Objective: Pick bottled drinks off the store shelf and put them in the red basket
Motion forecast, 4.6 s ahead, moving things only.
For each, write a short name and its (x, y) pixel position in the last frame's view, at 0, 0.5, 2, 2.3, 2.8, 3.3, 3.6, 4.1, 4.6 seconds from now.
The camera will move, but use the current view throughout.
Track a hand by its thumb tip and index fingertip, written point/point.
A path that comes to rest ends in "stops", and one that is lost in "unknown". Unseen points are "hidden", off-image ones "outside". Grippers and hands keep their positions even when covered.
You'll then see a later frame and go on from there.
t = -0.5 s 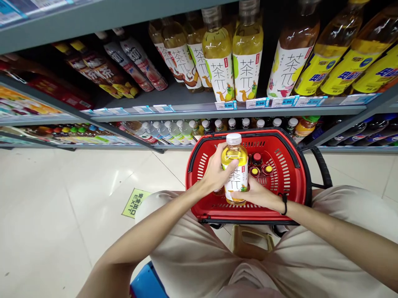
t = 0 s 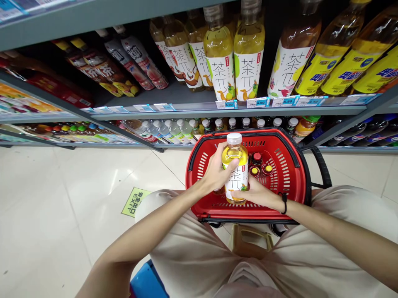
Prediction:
left hand: (239, 160)/(234, 148) (240, 160)/(234, 148) (244, 172)/(232, 158) (244, 171)/(236, 157) (243, 170)/(236, 156) (244, 170)/(238, 157) (244, 170)/(237, 157) (243, 169)/(237, 157) (242, 167)/(236, 155)
right hand: (231, 195)/(226, 178) (232, 195)/(227, 178) (232, 202)/(228, 185) stops

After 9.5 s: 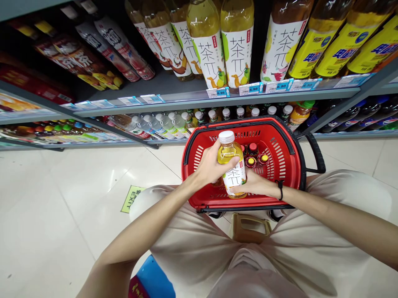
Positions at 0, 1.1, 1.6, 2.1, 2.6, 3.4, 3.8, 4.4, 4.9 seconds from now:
yellow tea bottle with white label and white cap: (232, 166) (232, 166) (232, 166) (233, 167) (231, 168) (231, 167) (231, 167) (235, 167) (226, 146)
left hand: (239, 159)/(231, 147) (239, 159)/(232, 147) (239, 159)/(232, 147) (239, 160)/(232, 147) (239, 162)/(231, 147) (236, 153)/(230, 144) (231, 148)/(230, 138) (224, 139)/(228, 140) (204, 119)/(211, 119)
right hand: (230, 191)/(225, 175) (230, 191)/(225, 174) (230, 192)/(226, 174) (230, 192)/(224, 174) (229, 193)/(224, 176) (228, 192)/(223, 174) (228, 186)/(223, 174) (239, 163)/(227, 178) (249, 145)/(230, 157)

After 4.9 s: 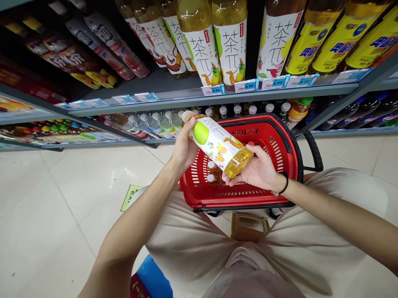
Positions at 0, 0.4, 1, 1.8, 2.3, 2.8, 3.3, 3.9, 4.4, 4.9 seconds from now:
yellow tea bottle with white label and white cap: (219, 145) (207, 145) (216, 144) (245, 171) (241, 174) (239, 176) stops
yellow tea bottle with white label and white cap: (201, 41) (201, 41) (201, 41) (201, 41) (201, 41) (201, 41) (201, 41) (201, 41) (179, 42) (154, 43)
left hand: (197, 117)/(205, 118) (162, 110)/(190, 116) (173, 109)/(202, 115) (245, 163)/(243, 167) (248, 176)/(238, 170) (240, 177)/(236, 173) (242, 177)/(236, 175) (214, 109)/(213, 108) unknown
right hand: (243, 143)/(224, 156) (227, 173)/(230, 143) (240, 166)/(234, 135) (254, 169)/(251, 161) (253, 163)/(253, 159) (252, 166)/(253, 162) (252, 168)/(253, 163) (250, 168)/(251, 164) (251, 168)/(253, 163) (249, 164)/(248, 161)

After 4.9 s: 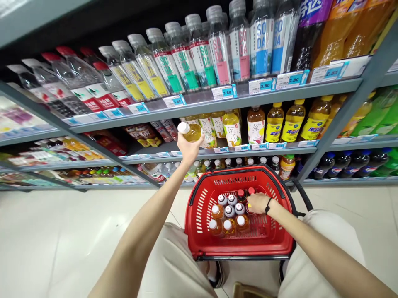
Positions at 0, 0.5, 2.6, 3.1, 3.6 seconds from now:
yellow tea bottle with white label and white cap: (193, 133) (230, 184) (234, 212) stops
left hand: (202, 135)/(188, 130) (226, 171)/(223, 163) (234, 204)/(229, 186) stops
right hand: (248, 207)/(248, 205) (240, 176)/(226, 185) (229, 197)/(219, 209) (230, 197)/(221, 207) unknown

